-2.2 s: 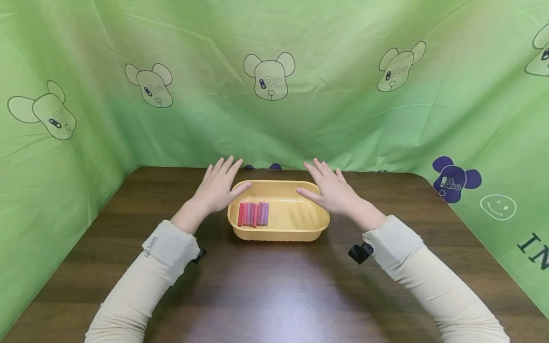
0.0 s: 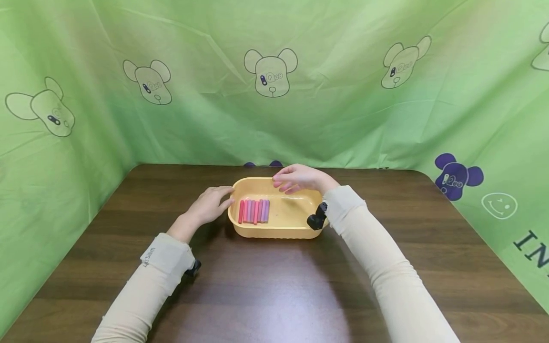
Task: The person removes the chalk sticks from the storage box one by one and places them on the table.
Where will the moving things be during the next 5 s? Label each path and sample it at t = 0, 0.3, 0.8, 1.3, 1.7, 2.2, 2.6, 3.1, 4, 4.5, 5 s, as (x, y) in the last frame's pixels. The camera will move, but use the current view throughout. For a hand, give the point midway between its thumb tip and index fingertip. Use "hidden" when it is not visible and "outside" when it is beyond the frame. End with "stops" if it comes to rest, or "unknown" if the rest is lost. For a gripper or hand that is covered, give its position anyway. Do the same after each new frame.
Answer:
purple chalk stick: (267, 211) (267, 211) (267, 211) (267, 211) (267, 211) (267, 211) (267, 213) (269, 213) (273, 207) (279, 200) (298, 197)
right hand: (289, 180) (286, 184) (286, 192) (284, 202) (285, 205) (283, 206) (283, 207) (284, 208) (286, 200) (293, 195) (313, 191)

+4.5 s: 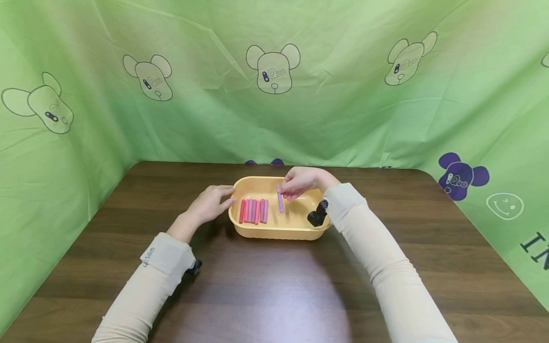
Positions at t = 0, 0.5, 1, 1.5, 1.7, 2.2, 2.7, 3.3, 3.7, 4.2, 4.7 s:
purple chalk stick: (280, 199) (301, 196) (320, 197) (341, 206) (343, 212) (341, 217) stops
right hand: (295, 193) (315, 190) (334, 191) (356, 200) (357, 206) (355, 212) (357, 213) (343, 188) (319, 185) (297, 189) (286, 195)

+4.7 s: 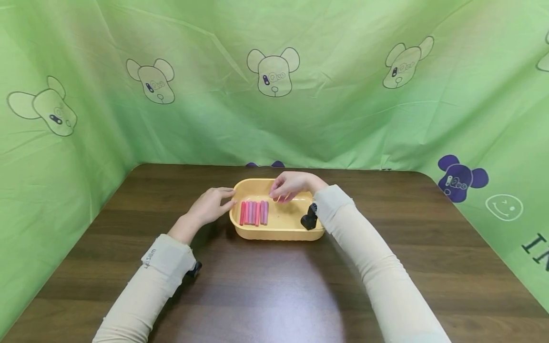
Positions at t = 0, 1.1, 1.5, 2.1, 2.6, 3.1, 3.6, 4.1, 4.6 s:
lilac-pink chalk stick: (267, 212) (267, 212) (267, 214) (270, 214) (272, 205) (276, 200) (289, 197) (304, 198) (324, 197)
right hand: (286, 196) (282, 208) (281, 208) (283, 207) (284, 199) (290, 193) (302, 191) (318, 191) (338, 192)

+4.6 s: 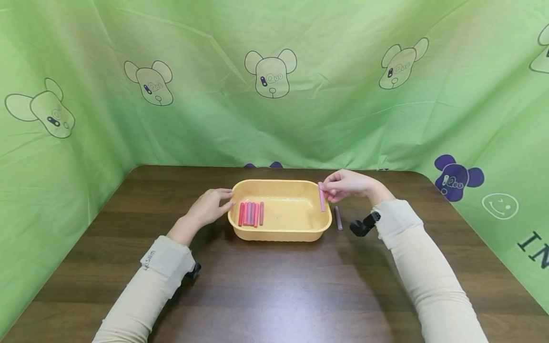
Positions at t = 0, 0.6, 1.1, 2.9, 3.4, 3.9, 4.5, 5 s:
lilac-pink chalk stick: (322, 197) (343, 209) (344, 217) hidden hidden hidden (341, 214) (341, 214)
right hand: (336, 192) (358, 203) (359, 211) (300, 192) (287, 194) (281, 197) (279, 207) (277, 208)

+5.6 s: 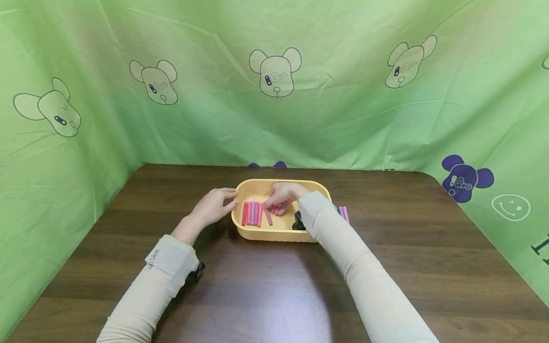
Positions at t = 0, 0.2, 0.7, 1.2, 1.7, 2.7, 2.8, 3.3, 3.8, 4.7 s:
dusty pink chalk stick: (269, 214) (269, 213) (274, 201) (284, 196) (299, 195) (340, 194) (343, 195) (355, 206) (354, 215) (351, 218)
right hand: (281, 209) (282, 207) (288, 196) (299, 191) (315, 190) (356, 189) (359, 191) (371, 201) (369, 210) (366, 212)

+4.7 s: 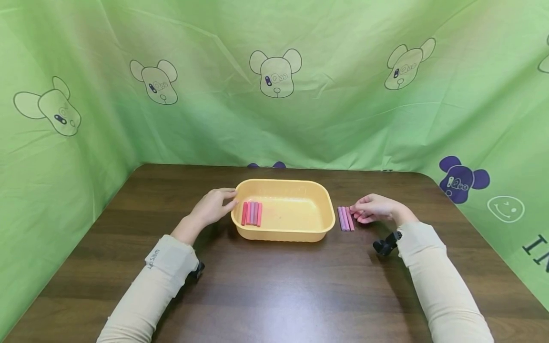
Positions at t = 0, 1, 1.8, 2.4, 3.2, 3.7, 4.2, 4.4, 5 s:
bright pink chalk stick: (260, 214) (260, 214) (260, 214) (260, 214) (260, 214) (260, 216) (264, 216) (265, 215) (270, 208)
right hand: (365, 212) (316, 191) (290, 194) (281, 200) (277, 208) (275, 208) (277, 208) (277, 208) (282, 199)

